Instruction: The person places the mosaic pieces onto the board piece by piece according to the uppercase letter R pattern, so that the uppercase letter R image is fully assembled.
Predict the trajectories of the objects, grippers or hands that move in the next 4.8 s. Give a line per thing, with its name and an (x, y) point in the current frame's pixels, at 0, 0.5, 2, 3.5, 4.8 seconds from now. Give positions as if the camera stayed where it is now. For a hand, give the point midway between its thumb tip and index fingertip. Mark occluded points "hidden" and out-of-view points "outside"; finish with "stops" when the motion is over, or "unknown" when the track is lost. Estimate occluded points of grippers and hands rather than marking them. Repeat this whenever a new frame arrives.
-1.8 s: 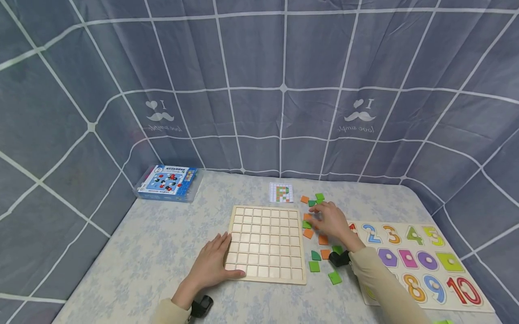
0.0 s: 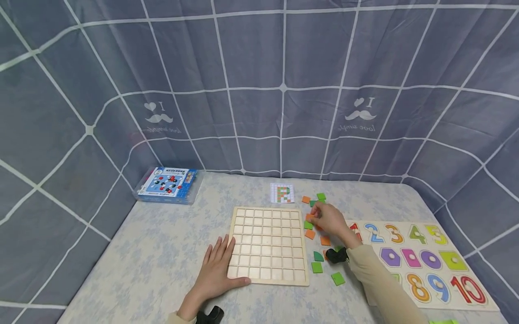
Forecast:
orange square mosaic tile: (311, 217) (304, 213) (258, 220) stops
right hand: (308, 218) (300, 217) (255, 221) (271, 216) (304, 222)

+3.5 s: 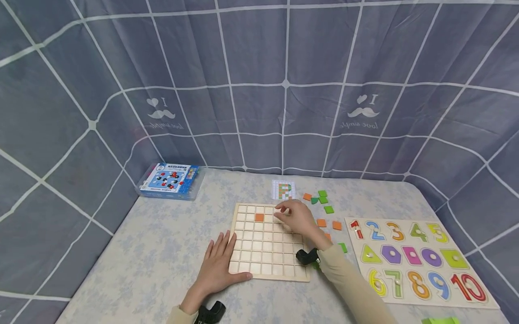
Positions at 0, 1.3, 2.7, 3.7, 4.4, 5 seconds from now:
green square mosaic tile: (309, 222) (309, 222) (310, 220) (304, 217) (270, 218) (258, 225)
right hand: (272, 213) (305, 219) (306, 222) (303, 219) (267, 219) (256, 225)

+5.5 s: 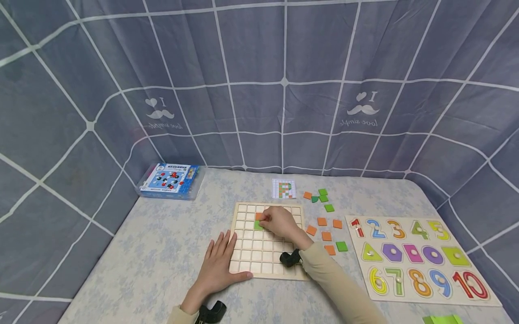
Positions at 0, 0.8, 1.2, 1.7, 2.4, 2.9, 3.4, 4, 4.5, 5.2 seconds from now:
orange square mosaic tile: (311, 230) (311, 230) (311, 230) (311, 230) (311, 230) (312, 230) (312, 230) (313, 232) (297, 228) (261, 232)
right hand: (257, 225) (258, 225) (274, 216) (299, 212) (307, 222) (307, 230) (310, 232) (310, 233) (293, 231) (257, 233)

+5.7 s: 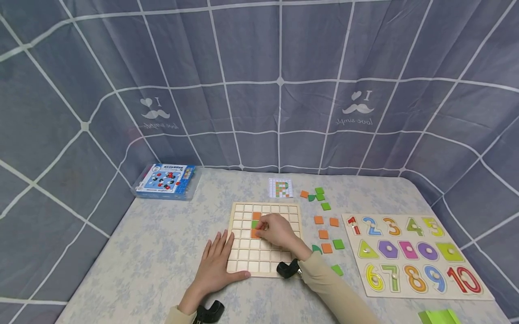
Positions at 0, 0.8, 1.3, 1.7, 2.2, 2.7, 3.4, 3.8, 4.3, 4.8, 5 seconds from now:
green square mosaic tile: (319, 191) (319, 191) (319, 191) (319, 191) (319, 191) (319, 190) (319, 190) (317, 189) (303, 187) (273, 208) (264, 221)
right hand: (252, 234) (254, 234) (265, 216) (300, 187) (313, 185) (317, 189) (317, 191) (316, 190) (301, 190) (270, 211) (262, 224)

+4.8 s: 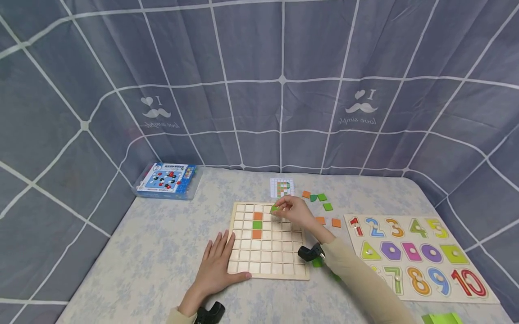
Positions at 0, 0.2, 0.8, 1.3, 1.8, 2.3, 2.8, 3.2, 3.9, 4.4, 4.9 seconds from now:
green square mosaic tile: (275, 209) (266, 222) (255, 241) stops
right hand: (272, 211) (264, 225) (254, 244) (254, 244) (254, 245) (255, 245) (260, 231) (287, 198) (302, 194) stops

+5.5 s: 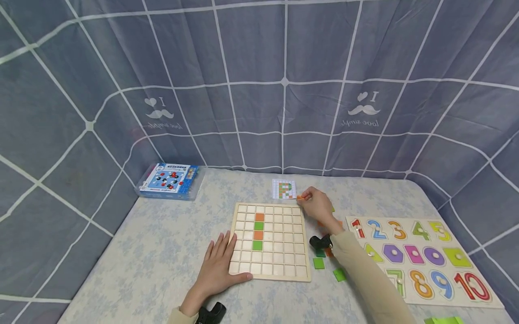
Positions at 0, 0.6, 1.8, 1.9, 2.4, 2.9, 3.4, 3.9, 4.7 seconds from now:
orange square mosaic tile: (301, 198) (265, 243) (256, 257) stops
right hand: (298, 201) (262, 245) (255, 258) (255, 258) (255, 258) (266, 238) (308, 201) (323, 199) (325, 205)

